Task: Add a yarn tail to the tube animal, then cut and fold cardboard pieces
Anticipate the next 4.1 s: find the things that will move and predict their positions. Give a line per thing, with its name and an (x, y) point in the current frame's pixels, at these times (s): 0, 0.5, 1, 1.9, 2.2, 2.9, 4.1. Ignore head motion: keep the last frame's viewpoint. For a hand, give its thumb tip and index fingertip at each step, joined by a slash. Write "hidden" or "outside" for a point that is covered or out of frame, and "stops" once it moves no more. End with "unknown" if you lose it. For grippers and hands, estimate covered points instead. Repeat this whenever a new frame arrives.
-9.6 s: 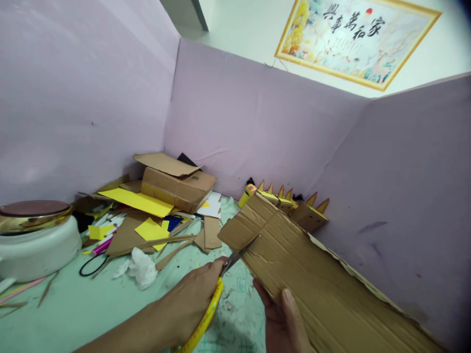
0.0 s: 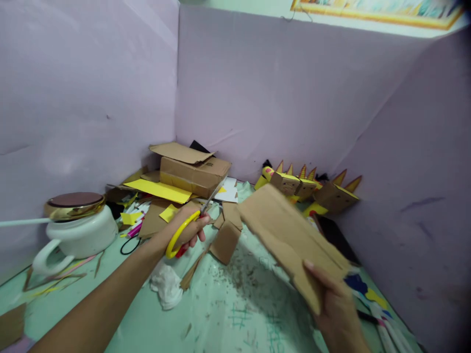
scissors with red and yellow handles: (197, 216) (205, 241) (201, 217) (207, 235) (194, 215) (188, 222) (212, 243)
large brown cardboard strip: (291, 240) (273, 256) (251, 277) (265, 249) (232, 291) (252, 223) (270, 256)
small brown cardboard offcut: (225, 241) (216, 225) hidden hidden hidden hidden (203, 215)
left hand: (215, 223)/(213, 227) (223, 244)/(215, 258) (221, 223)/(215, 220) (235, 245)/(220, 233) (221, 224)/(205, 220) (214, 218)/(198, 218) (237, 250)/(226, 245)

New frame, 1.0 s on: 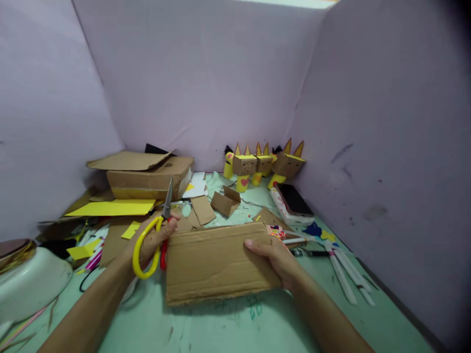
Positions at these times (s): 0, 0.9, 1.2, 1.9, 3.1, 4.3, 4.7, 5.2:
scissors with red and yellow handles: (163, 224) (171, 240) (156, 224) (148, 233) (181, 244) hidden (174, 239) (174, 239)
large brown cardboard strip: (221, 263) (227, 233) (202, 283) (213, 213) (234, 237) (243, 302) (225, 283) (231, 300)
left hand: (181, 224)/(179, 222) (197, 239)/(182, 233) (182, 224)/(168, 225) (172, 221)/(157, 226) (203, 243)/(193, 242) unknown
right hand: (246, 241)/(241, 236) (251, 232)/(248, 238) (228, 278)/(228, 287) (222, 304)/(210, 252) (242, 242)/(241, 235) (267, 310)/(255, 290) (241, 342)/(231, 279) (253, 319)/(236, 302)

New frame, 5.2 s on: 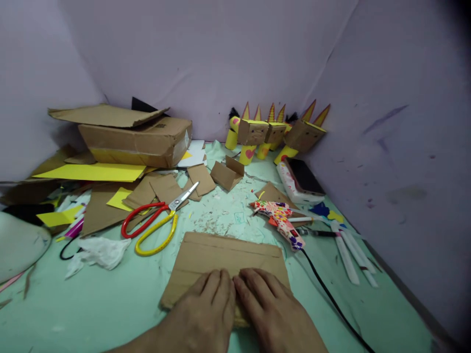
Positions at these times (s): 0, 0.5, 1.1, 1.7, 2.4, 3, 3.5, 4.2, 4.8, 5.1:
scissors with red and yellow handles: (166, 210) (166, 210) (166, 210) (166, 210) (166, 210) (166, 210) (166, 210) (166, 210) (169, 210) (165, 199)
large brown cardboard strip: (228, 275) (231, 254) (229, 255) (230, 253) (231, 275) (236, 286) (228, 236) (230, 233) (262, 208) (270, 204)
left hand: (228, 313)/(237, 285) (208, 256)/(197, 263) (209, 236)/(204, 247) (208, 234)/(211, 235) (213, 265)/(212, 272) (184, 287)/(209, 268) (222, 255)/(209, 266) (222, 247)/(214, 262) (143, 233)/(163, 211) (151, 222)/(156, 197)
right hand: (250, 294)/(234, 278) (255, 268)/(256, 279) (254, 240)/(253, 249) (251, 239)/(249, 245) (251, 278)/(244, 271) (289, 300)/(265, 290) (237, 226)/(231, 208) (229, 224)/(222, 213) (255, 207)/(257, 214) (266, 206)/(264, 203)

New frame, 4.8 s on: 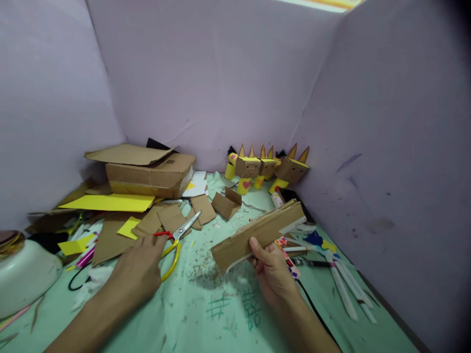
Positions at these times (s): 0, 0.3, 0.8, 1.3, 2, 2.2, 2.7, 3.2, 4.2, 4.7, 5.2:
scissors with red and yellow handles: (174, 238) (172, 228) (165, 244) (181, 257) (201, 273) (201, 273) (200, 270) (202, 272) (207, 271) (191, 261) (203, 269)
large brown cardboard strip: (258, 238) (264, 235) (259, 245) (262, 238) (262, 241) (263, 241) (262, 245) (261, 246) (264, 250) (256, 250) (258, 249)
left hand: (150, 262)/(169, 240) (160, 251)/(166, 226) (178, 241)/(176, 258) unknown
right hand: (252, 237)/(254, 243) (260, 236)/(260, 233) (255, 242)/(255, 234) (256, 241)/(255, 238) (243, 250)/(242, 243) (244, 251)/(241, 242) (239, 256)/(237, 252) (238, 257)/(236, 246) (235, 262)/(239, 244) (236, 258)/(233, 248) (231, 262)/(231, 252)

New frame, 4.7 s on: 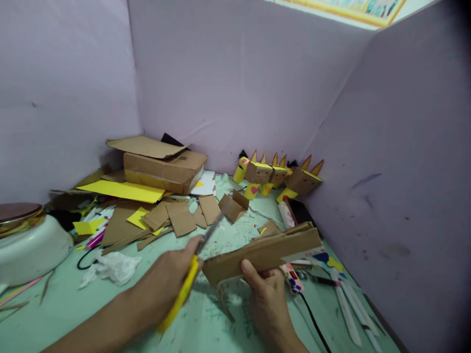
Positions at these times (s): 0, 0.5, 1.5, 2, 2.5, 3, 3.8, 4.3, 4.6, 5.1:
scissors with red and yellow handles: (196, 257) (207, 266) (209, 268) (214, 264) (216, 264) (220, 263) (224, 264) (213, 251) (232, 264) (231, 264)
large brown cardboard strip: (263, 255) (265, 255) (258, 255) (263, 260) (259, 260) (259, 260) (255, 260) (245, 265) (254, 266) (255, 266)
left hand: (196, 260)/(206, 243) (189, 282)/(214, 248) (194, 275)/(211, 259) (197, 275)/(217, 249) (203, 268)/(216, 249) (211, 267)/(224, 250) (216, 270)/(223, 259) (212, 255)/(220, 237) (220, 275)/(230, 246) (209, 274)/(227, 253)
right hand: (242, 260)/(238, 250) (237, 264)/(236, 253) (233, 266)/(231, 260) (249, 263)/(246, 255) (250, 261)/(248, 251) (248, 259)/(244, 250) (250, 258)/(244, 253) (247, 263)/(241, 250) (242, 268)/(235, 266) (240, 268)/(237, 256)

